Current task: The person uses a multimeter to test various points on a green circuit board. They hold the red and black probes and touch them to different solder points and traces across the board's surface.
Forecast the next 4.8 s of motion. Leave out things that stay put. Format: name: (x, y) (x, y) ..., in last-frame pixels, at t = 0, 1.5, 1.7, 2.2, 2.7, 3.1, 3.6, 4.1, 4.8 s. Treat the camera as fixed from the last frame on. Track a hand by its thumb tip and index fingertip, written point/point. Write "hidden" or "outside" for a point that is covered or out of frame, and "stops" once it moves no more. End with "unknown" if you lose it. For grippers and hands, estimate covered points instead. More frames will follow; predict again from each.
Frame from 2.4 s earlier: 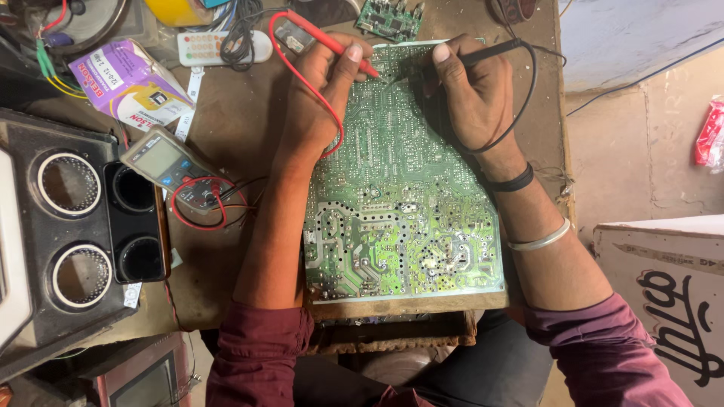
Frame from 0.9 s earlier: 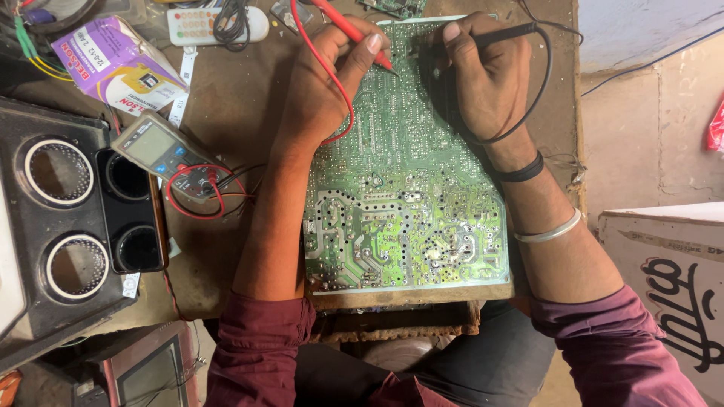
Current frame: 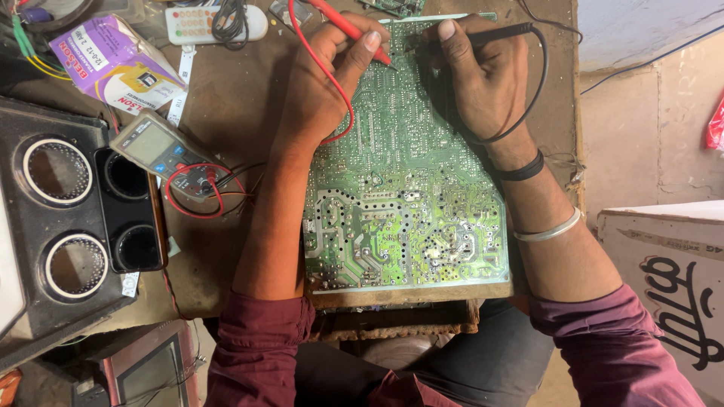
left hand: (374, 38)/(379, 37) (373, 38)/(378, 40) (373, 38)/(378, 41) (371, 38)/(378, 42) (373, 41)/(378, 46) (373, 40)/(378, 43) (374, 38)/(380, 41) (347, 20)/(350, 30) (357, 20)/(361, 32)
right hand: (444, 25)/(433, 45) (436, 29)/(425, 46) (436, 32)/(424, 46) (434, 32)/(425, 46) (435, 31)/(424, 48) (435, 33)/(424, 51) (437, 31)/(424, 46) (438, 33)/(436, 69) (441, 36)/(428, 59)

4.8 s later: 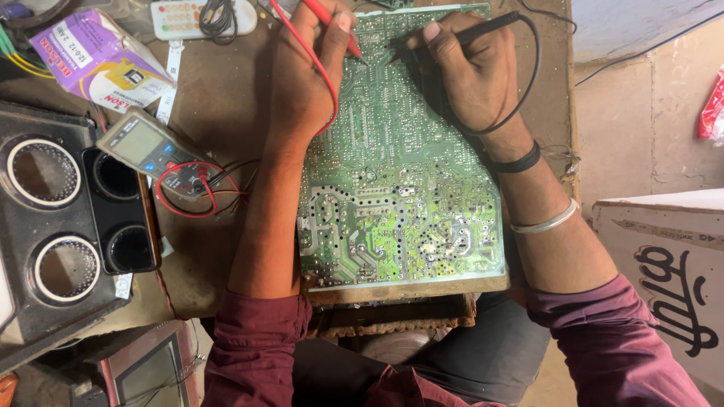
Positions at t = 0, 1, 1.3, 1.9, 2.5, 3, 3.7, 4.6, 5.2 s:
red multimeter probe: (333, 23) (319, 9) outside (304, 10) (311, 19) (316, 30) stops
black multimeter probe: (466, 35) (476, 35) (468, 26) (445, 34) (437, 36) stops
left hand: (344, 11)/(350, 24) (348, 17)/(349, 22) (337, 8)/(335, 15) (331, 16)/(333, 23) (332, 20)/(333, 28) (330, 19)/(326, 38) (332, 18)/(331, 36) (335, 18)/(335, 31) (332, 22)/(330, 42)
right hand: (430, 24)/(418, 49) (440, 33)/(429, 50) (432, 25)/(413, 38) (409, 23)/(401, 47) (404, 24)/(399, 49) (404, 28)/(402, 52) (405, 29)/(401, 52) (411, 28)/(404, 50) (402, 27)/(399, 51)

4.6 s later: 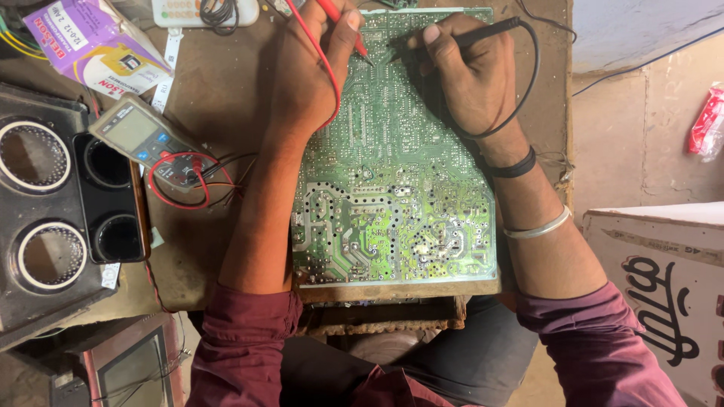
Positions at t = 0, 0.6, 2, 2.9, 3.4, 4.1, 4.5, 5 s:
red multimeter probe: (339, 20) (335, 21) (323, 4) (337, 35) (330, 34) (342, 66) (318, 58) (328, 42)
black multimeter probe: (465, 38) (461, 39) (475, 41) (481, 54) (447, 92) (445, 94) (431, 96) (427, 85)
left hand: (354, 13)/(353, 26) (350, 17)/(345, 37) (352, 12)/(350, 14) (367, 41)/(366, 35) (358, 42)/(355, 35) (381, 75)/(377, 48) (377, 69)/(363, 53) (385, 51)/(369, 48)
right hand: (432, 29)/(422, 50) (423, 26)/(416, 51) (438, 42)/(427, 56) (460, 46)/outside (424, 78)/(419, 59) (421, 69)/(426, 57) (408, 80)/(413, 66) (420, 66)/(422, 54)

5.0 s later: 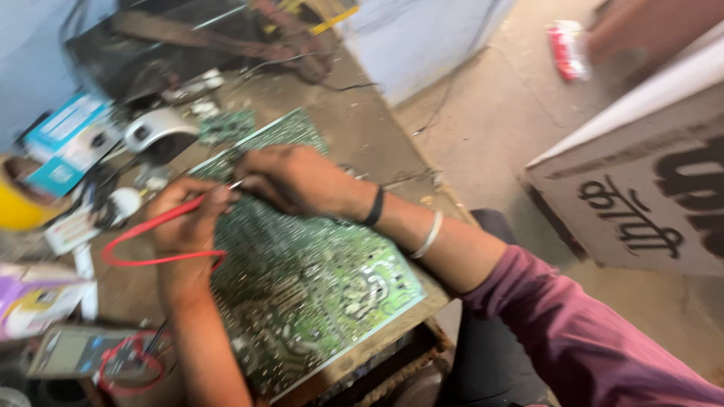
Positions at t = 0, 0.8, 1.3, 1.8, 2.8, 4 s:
red multimeter probe: (179, 210) (170, 187) (196, 190) (211, 191) (211, 191) (223, 198)
black multimeter probe: (260, 194) (252, 190) (254, 192) (259, 196) (251, 168) (255, 176)
left hand: (222, 191)/(218, 192) (205, 194)/(222, 187) (197, 194)/(231, 213) (217, 201)/(230, 235) (259, 225)/(222, 238) (262, 213)/(245, 215)
right hand: (243, 188)/(243, 179) (227, 208)/(232, 189) (238, 243)/(236, 196) (243, 246)/(226, 192) (223, 185)/(223, 171) (228, 199)/(226, 187)

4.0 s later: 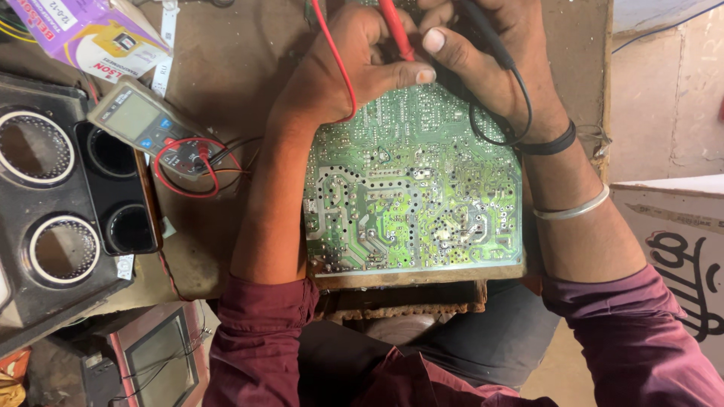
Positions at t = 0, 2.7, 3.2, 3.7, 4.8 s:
red multimeter probe: (396, 27) hidden hidden (338, 33) hidden
black multimeter probe: (484, 27) (449, 20) (493, 35) (500, 39) (520, 38)
right hand: (428, 37)/(430, 16) (498, 19)/(431, 12) (506, 19)/(433, 7) (504, 6)/(427, 9) outside/(446, 5)

